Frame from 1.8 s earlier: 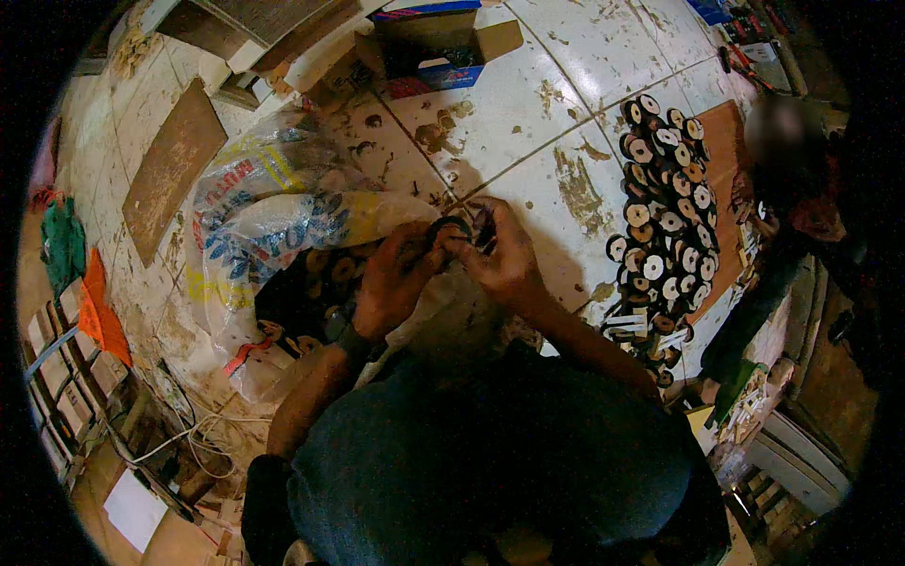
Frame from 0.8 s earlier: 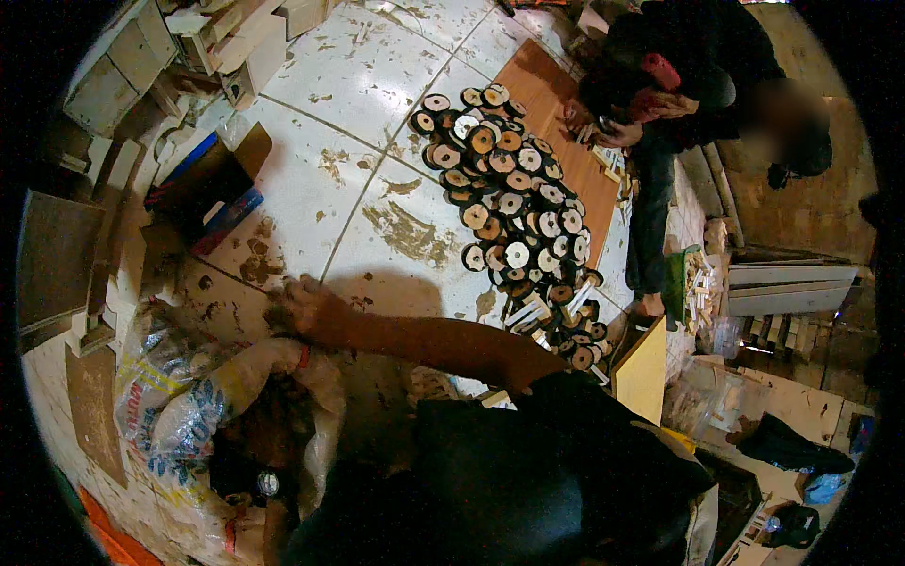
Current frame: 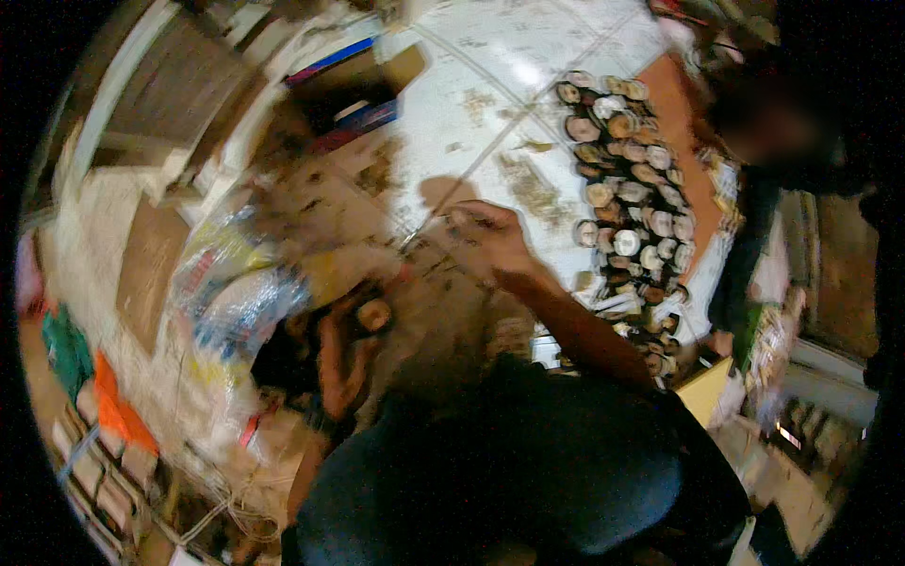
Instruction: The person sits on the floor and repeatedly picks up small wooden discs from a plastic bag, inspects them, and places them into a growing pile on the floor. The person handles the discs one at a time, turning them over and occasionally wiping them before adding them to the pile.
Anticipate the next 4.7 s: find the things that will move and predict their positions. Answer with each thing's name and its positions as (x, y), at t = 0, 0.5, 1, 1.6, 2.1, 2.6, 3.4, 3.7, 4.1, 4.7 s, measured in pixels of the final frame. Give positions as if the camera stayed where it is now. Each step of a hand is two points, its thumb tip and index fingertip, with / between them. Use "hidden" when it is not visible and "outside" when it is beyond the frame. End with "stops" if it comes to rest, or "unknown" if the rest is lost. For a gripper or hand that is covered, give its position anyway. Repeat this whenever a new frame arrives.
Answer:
black-rimmed wooden disc: (373, 316) (404, 285) (625, 121) (616, 127) (616, 127) (616, 127) (616, 127) (616, 127) (616, 127) hidden
black-rimmed yellowish wooden disc: hidden hidden hidden hidden (362, 336) (390, 267) (422, 262) (428, 261) (511, 189) (647, 139)
left hand: (378, 344)/(355, 302) (407, 316)/(384, 262) (369, 337)/(350, 312) (373, 327)/(358, 304) (352, 338)/(361, 322) (361, 264)/(395, 248) (437, 284)/(410, 229) (440, 284)/(424, 232) (446, 283)/(423, 241) (374, 314)/(358, 298)
right hand: (452, 220)/(445, 218) (418, 285)/(413, 270) (626, 122)/(627, 113) (467, 98)/(457, 78) (384, 89)/(383, 86) (455, 218)/(443, 196) (450, 264)/(444, 258) (443, 264)/(440, 252) (524, 196)/(526, 176) (486, 176)/(477, 158)

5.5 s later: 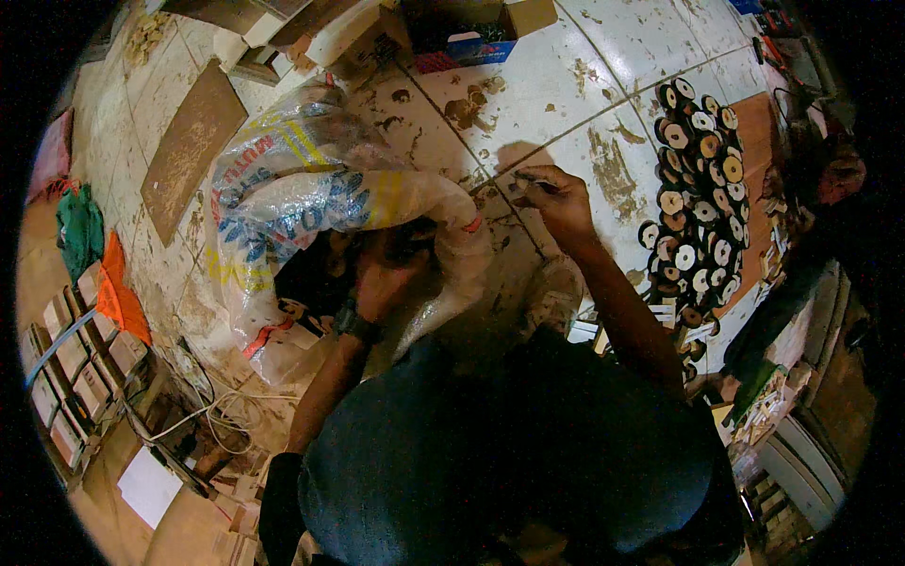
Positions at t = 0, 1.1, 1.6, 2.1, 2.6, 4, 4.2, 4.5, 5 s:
black-rimmed pale wooden disc: hidden (477, 239) (647, 158) (727, 154) stops
black-rimmed brown wooden disc: hidden hidden hidden hidden hidden (454, 243) (459, 240) (476, 253) (514, 240)
left hand: (422, 256)/(413, 230) (474, 257)/(468, 210) (464, 263)/(456, 223) (417, 253)/(411, 229) (421, 255)/(413, 232) (460, 259)/(441, 210) (474, 261)/(446, 199) (483, 270)/(469, 208) (510, 276)/(496, 208)
right hand: (520, 187)/(516, 176) (484, 239)/(482, 223) (641, 163)/(649, 151) (678, 152)/(692, 142) (464, 217)/(446, 190) (484, 227)/(482, 210) (484, 240)/(472, 228) (495, 260)/(482, 251) (515, 266)/(507, 252)

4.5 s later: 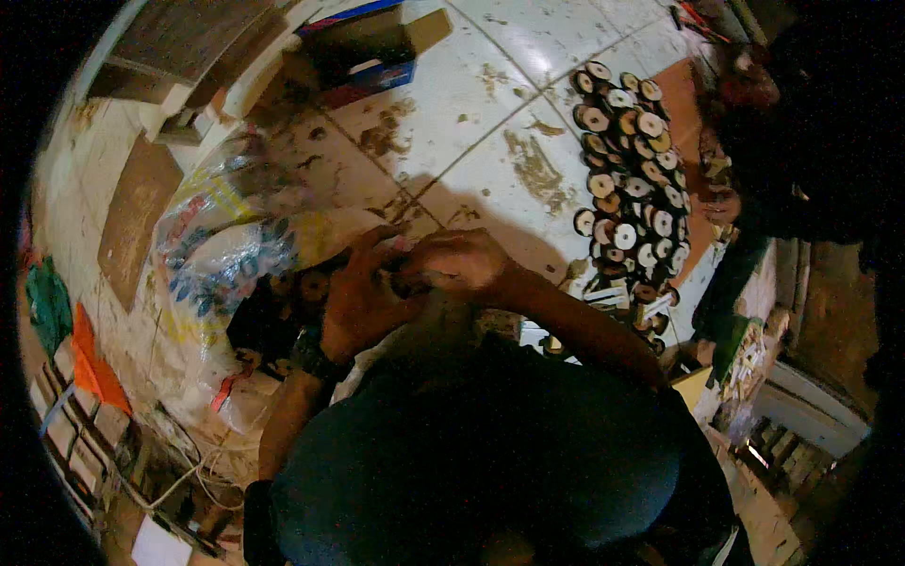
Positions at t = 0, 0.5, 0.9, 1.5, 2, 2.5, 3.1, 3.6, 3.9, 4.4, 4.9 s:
black-rimmed brown wooden disc: (407, 275) (441, 255) (599, 161) hidden hidden hidden hidden hidden hidden hidden hidden
black-rimmed pale wooden disc: hidden hidden hidden hidden hidden hidden (360, 280) (375, 244) (392, 248) (671, 151) (667, 156)
chipped black-rimmed wooden disc: hidden hidden hidden hidden hidden hidden (391, 259) (367, 275) (372, 275) stops
left hand: (418, 289)/(395, 232) (443, 291)/(419, 227) (440, 284)/(420, 227) (369, 280)/(350, 241) (360, 289)/(342, 250) (362, 312)/(338, 270) (397, 286)/(361, 240) (345, 245)/(375, 235) (365, 244)/(391, 231) (368, 258)/(399, 247) (383, 269)/(406, 241)
right hand: (426, 278)/(412, 271) (447, 280)/(436, 268) (602, 190)/(603, 173) (448, 241)/(442, 223) (387, 244)/(378, 225) (414, 211)/(406, 200) (408, 251)/(399, 240) (413, 247)/(404, 233) (400, 256)/(399, 232) (666, 153)/(672, 147) (536, 73)/(534, 50)

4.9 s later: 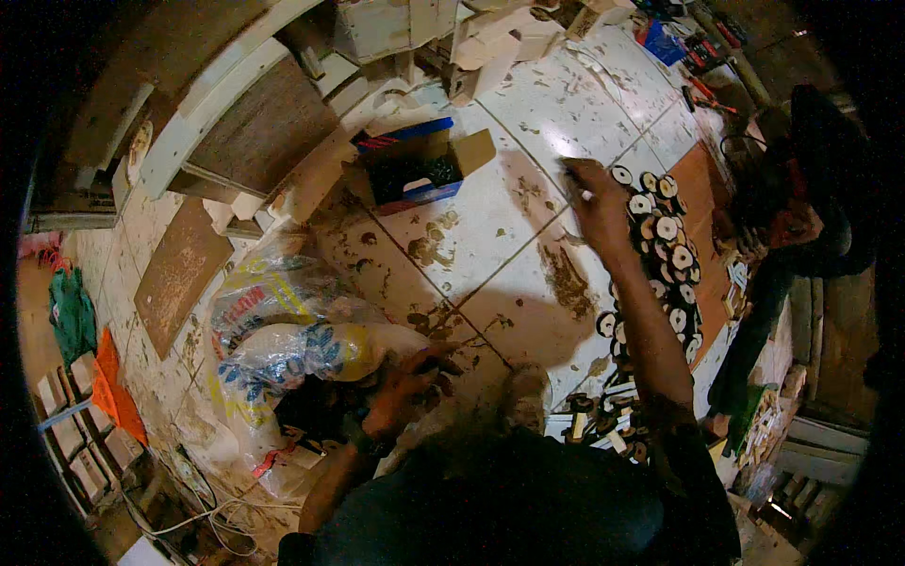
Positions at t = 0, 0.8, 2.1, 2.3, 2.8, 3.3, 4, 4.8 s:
chipped black-rimmed wooden disc: (424, 379) hidden (446, 390) (441, 392) (462, 367) (471, 319) (494, 330) (642, 243)
handful of black screws: hidden hidden (449, 189) (481, 264) (487, 319) stops
left hand: (430, 375)/(449, 349) (432, 393)/(453, 361) (448, 390)/(471, 371) (445, 387)/(467, 371) (448, 357)/(469, 349) (452, 309)/(481, 306) (490, 349)/(491, 304) (402, 398)/(396, 376)
right hand: (567, 193)/(566, 170) (382, 198)/(389, 189) (450, 187)/(443, 176) (484, 263)/(477, 255) (498, 314)/(498, 304) (510, 332)/(505, 321) (504, 334)/(505, 329) (630, 260)/(641, 240)

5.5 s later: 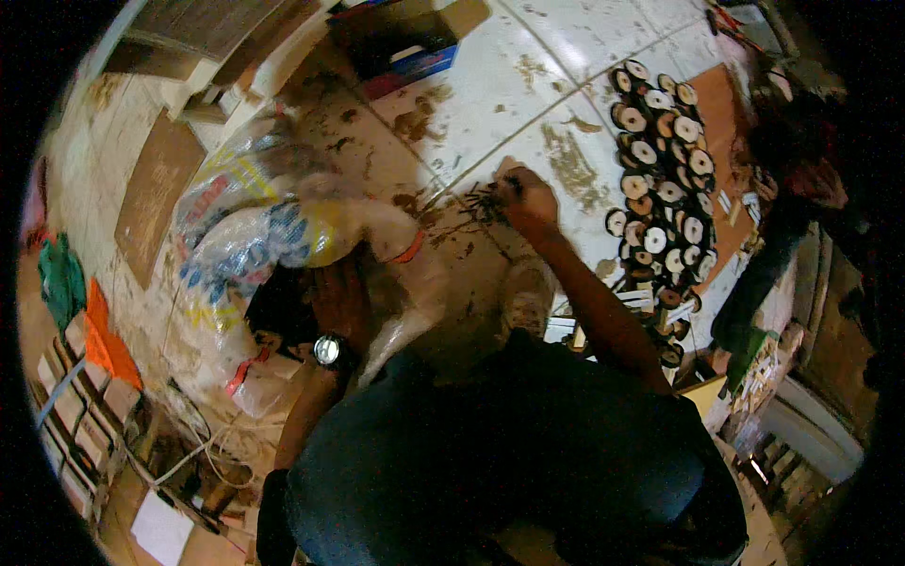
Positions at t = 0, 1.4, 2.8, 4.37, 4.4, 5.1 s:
black-rimmed orange wooden disc: hidden (420, 258) (709, 223) stops
black-rimmed white wooden disc: hidden hidden hidden (343, 299) (352, 297) (463, 213)
chipped tan wooden disc: hidden hidden hidden (334, 330) (337, 330) (451, 238)
left hand: (362, 285)/(354, 258) (422, 278)/(400, 235) (348, 307)/(349, 274) (333, 311)/(327, 280) (341, 310)/(336, 276) (442, 255)/(434, 221)
right hand: (500, 186)/(507, 179) (456, 262)/(456, 252) (713, 218)/(729, 218) (482, 233)/(474, 222) (475, 241)/(466, 229) (467, 244)/(468, 209)

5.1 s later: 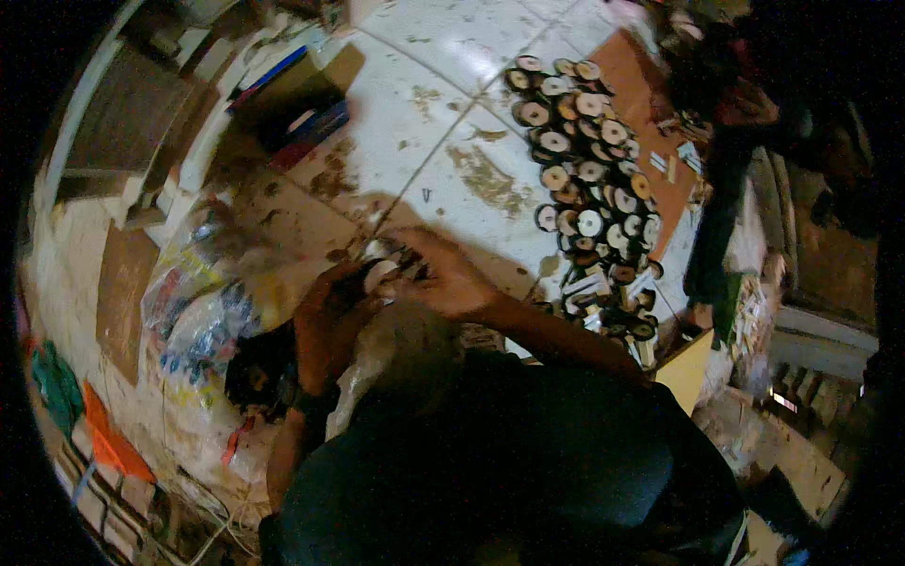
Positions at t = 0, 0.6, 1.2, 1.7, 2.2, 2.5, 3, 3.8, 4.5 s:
black-rimmed white wooden disc: (382, 255) (653, 144) hidden hidden hidden hidden hidden hidden hidden
chipped tan wooden disc: (379, 280) (386, 293) (374, 322) (388, 280) (399, 257) (491, 180) (589, 80) hidden hidden
left hand: (375, 298)/(360, 269) (392, 301)/(380, 268) (367, 328)/(363, 304) (381, 293)/(374, 265) (399, 276)/(393, 246) (393, 287)/(385, 249) (303, 354)/(290, 334) (288, 375)/(272, 353) (376, 315)/(367, 284)
right hand: (391, 283)/(385, 250) (655, 146)/(657, 146) (488, 202)/(485, 185) (441, 234)/(435, 225) (419, 263)/(414, 248) (514, 180)/(528, 155) (586, 76)/(593, 75) (437, 196)/(441, 182) (432, 243)/(429, 227)

